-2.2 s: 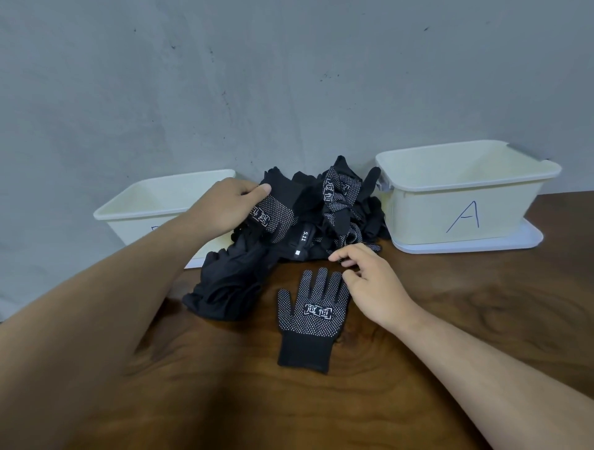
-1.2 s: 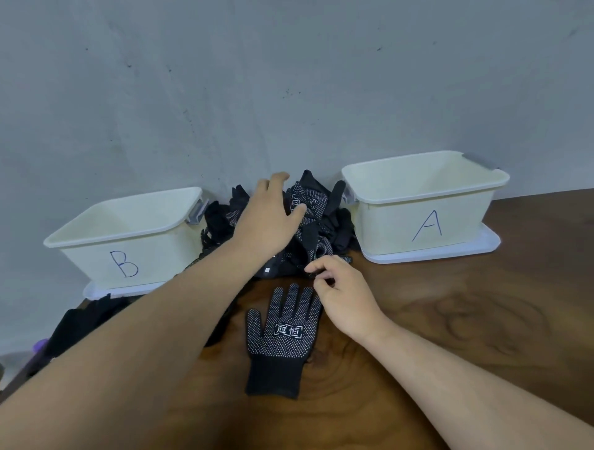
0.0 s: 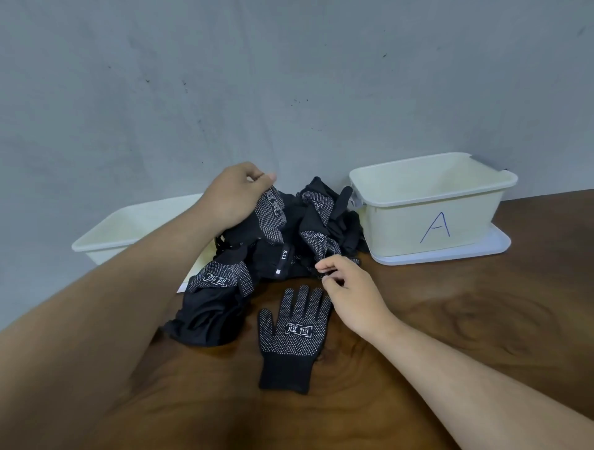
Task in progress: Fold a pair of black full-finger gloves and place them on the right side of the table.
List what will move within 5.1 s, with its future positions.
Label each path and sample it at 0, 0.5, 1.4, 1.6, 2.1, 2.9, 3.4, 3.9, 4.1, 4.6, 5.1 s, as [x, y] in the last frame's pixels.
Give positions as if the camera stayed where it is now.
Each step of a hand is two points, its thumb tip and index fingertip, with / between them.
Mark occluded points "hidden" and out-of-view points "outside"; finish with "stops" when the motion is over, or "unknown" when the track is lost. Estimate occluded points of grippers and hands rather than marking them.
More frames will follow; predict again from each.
black dotted glove: [271, 215] [284, 313] [296, 325] [289, 329] [297, 307] [284, 301] [294, 251] [295, 251] [295, 245] [297, 301] [306, 350]
left hand: [274, 171]/[265, 186] [291, 280]/[283, 284] [273, 332]/[270, 301] [280, 323]/[272, 296] [280, 302]/[290, 286] [248, 281]/[259, 303] [304, 358]/[304, 337] [276, 317]/[280, 320] [274, 318]/[279, 316] [256, 326]/[262, 308] [259, 333]/[268, 324]
right hand: [327, 278]/[316, 266] [316, 283]/[308, 275] [334, 310]/[301, 276] [291, 333]/[279, 294] [298, 283]/[292, 271] [294, 275]/[294, 280] [306, 235]/[300, 225] [307, 233]/[300, 222] [307, 231]/[301, 220] [316, 309]/[307, 296] [335, 334]/[319, 333]

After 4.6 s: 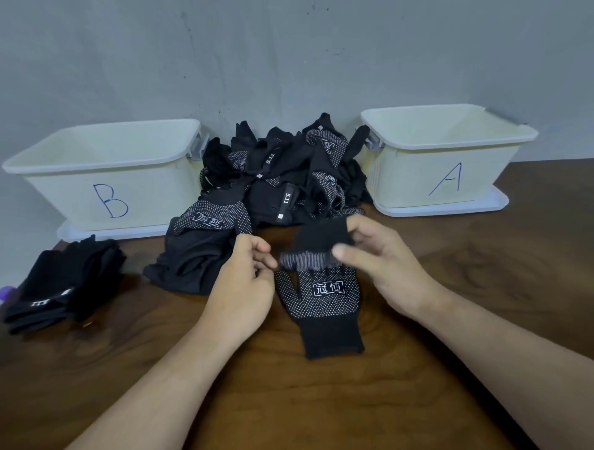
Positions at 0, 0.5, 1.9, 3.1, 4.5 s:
black dotted glove: [316, 246] [321, 298] [326, 284] [327, 289] [331, 293]
left hand: [261, 272]/[271, 253] [268, 280]/[280, 270] [299, 302]/[302, 286] [305, 294]/[314, 290] [342, 319]/[338, 266]
right hand: [337, 254]/[327, 241] [352, 281]/[337, 280] [347, 304]/[338, 299] [336, 318]/[349, 308] [349, 277]/[338, 244]

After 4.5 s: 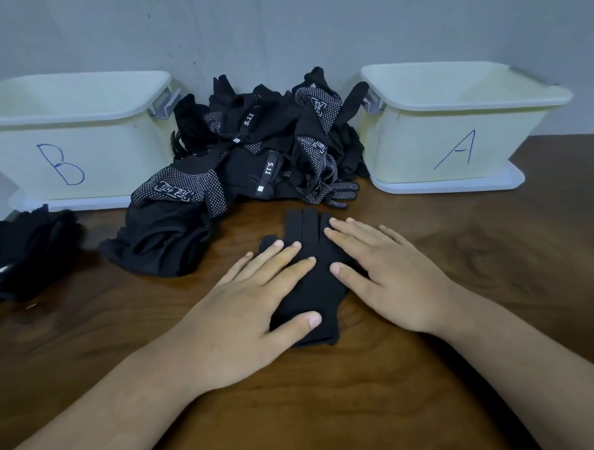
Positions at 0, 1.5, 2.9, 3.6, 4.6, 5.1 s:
black dotted glove: [312, 289] [312, 289] [312, 289] [312, 289] [307, 287] [311, 273]
black dotted glove: [311, 278] [311, 278] [311, 278] [311, 278] [308, 278] [311, 264]
left hand: [321, 311]/[321, 248] [299, 296]/[283, 234] [290, 305]/[293, 275] [271, 302]/[287, 294] [297, 345]/[294, 325] [305, 319]/[300, 300]
right hand: [334, 261]/[325, 223] [305, 277]/[287, 236] [336, 287]/[319, 236] [342, 275]/[330, 261] [337, 359]/[323, 307] [328, 297]/[309, 281]

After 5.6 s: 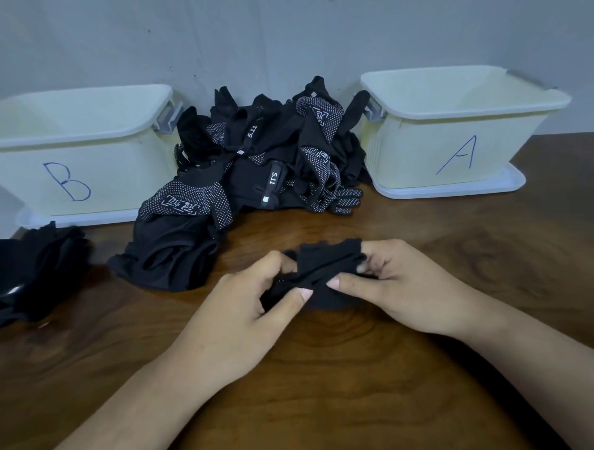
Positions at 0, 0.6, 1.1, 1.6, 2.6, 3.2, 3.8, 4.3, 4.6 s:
black dotted glove: [320, 283] [315, 280] [319, 284] [313, 285] [332, 265] [418, 221] [489, 208] [500, 204] [502, 202]
black dotted glove: [320, 276] [314, 273] [319, 278] [312, 280] [333, 258] [425, 215] [497, 205] [507, 202] [510, 199]
left hand: [309, 290]/[307, 284] [296, 273]/[281, 305] [309, 276]/[280, 297] [292, 267]/[304, 248] [285, 254]/[312, 246] [323, 294]/[330, 245] [349, 258]/[357, 239] [346, 255]/[353, 241] [345, 257]/[350, 243]
right hand: [333, 279]/[315, 267] [323, 277]/[323, 247] [332, 265]/[332, 232] [335, 273]/[313, 273] [342, 245]/[332, 234] [433, 216]/[433, 211] [513, 210]/[510, 199] [471, 215]/[476, 190] [470, 213]/[478, 188]

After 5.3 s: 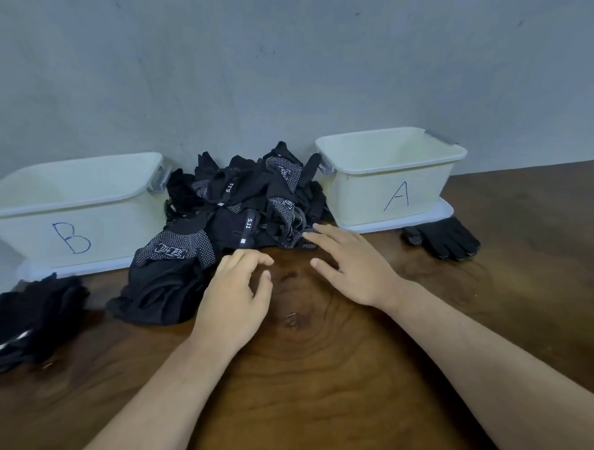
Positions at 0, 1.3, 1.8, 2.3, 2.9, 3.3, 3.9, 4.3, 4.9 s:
black dotted glove: [287, 215] [287, 280] [294, 284] [304, 295] [301, 306] [299, 310] [294, 318] stops
left hand: [267, 274]/[273, 263] [272, 284]/[275, 272] [285, 297]/[280, 283] [287, 295]/[291, 292] [293, 312]/[290, 303] [294, 310]/[282, 306] [303, 317]/[285, 266] [301, 310]/[282, 263] [261, 266]/[263, 261]
right hand: [314, 258]/[306, 231] [320, 258]/[309, 259] [309, 259]/[301, 256] [309, 260]/[306, 243] [304, 269]/[291, 248] [297, 280]/[285, 260] [297, 293]/[287, 255] [300, 282]/[291, 248] [282, 191]/[282, 172]

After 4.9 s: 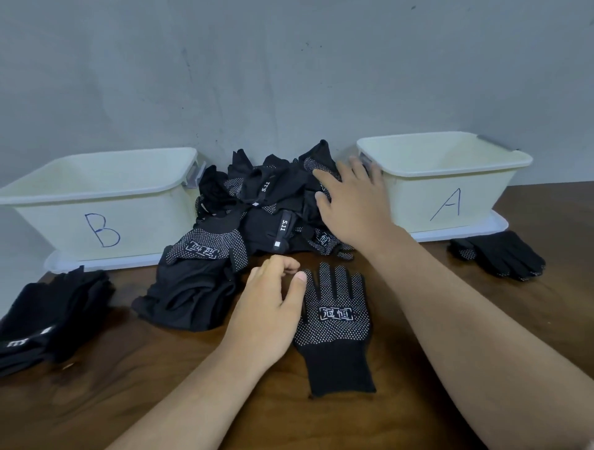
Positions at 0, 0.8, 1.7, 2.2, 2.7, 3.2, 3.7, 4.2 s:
black dotted glove: [320, 167] [326, 181] [303, 271] [305, 271] [304, 270] [320, 240] [334, 218] [329, 213]
black dotted glove: hidden [363, 247] [375, 260] [376, 223] [288, 152] stops
left hand: [301, 272]/[302, 267] [285, 258]/[286, 243] [278, 248]/[282, 243] [280, 251]/[286, 251] [278, 250]/[287, 243] [278, 248]/[287, 267] [336, 318]/[324, 312] [278, 260]/[265, 293]
right hand: [322, 192]/[322, 172] [331, 163]/[343, 146] [373, 254]/[359, 230] [381, 204]/[379, 204] [314, 202]/[307, 203] [323, 199]/[320, 204] [347, 186]/[339, 178] [346, 181]/[340, 174]

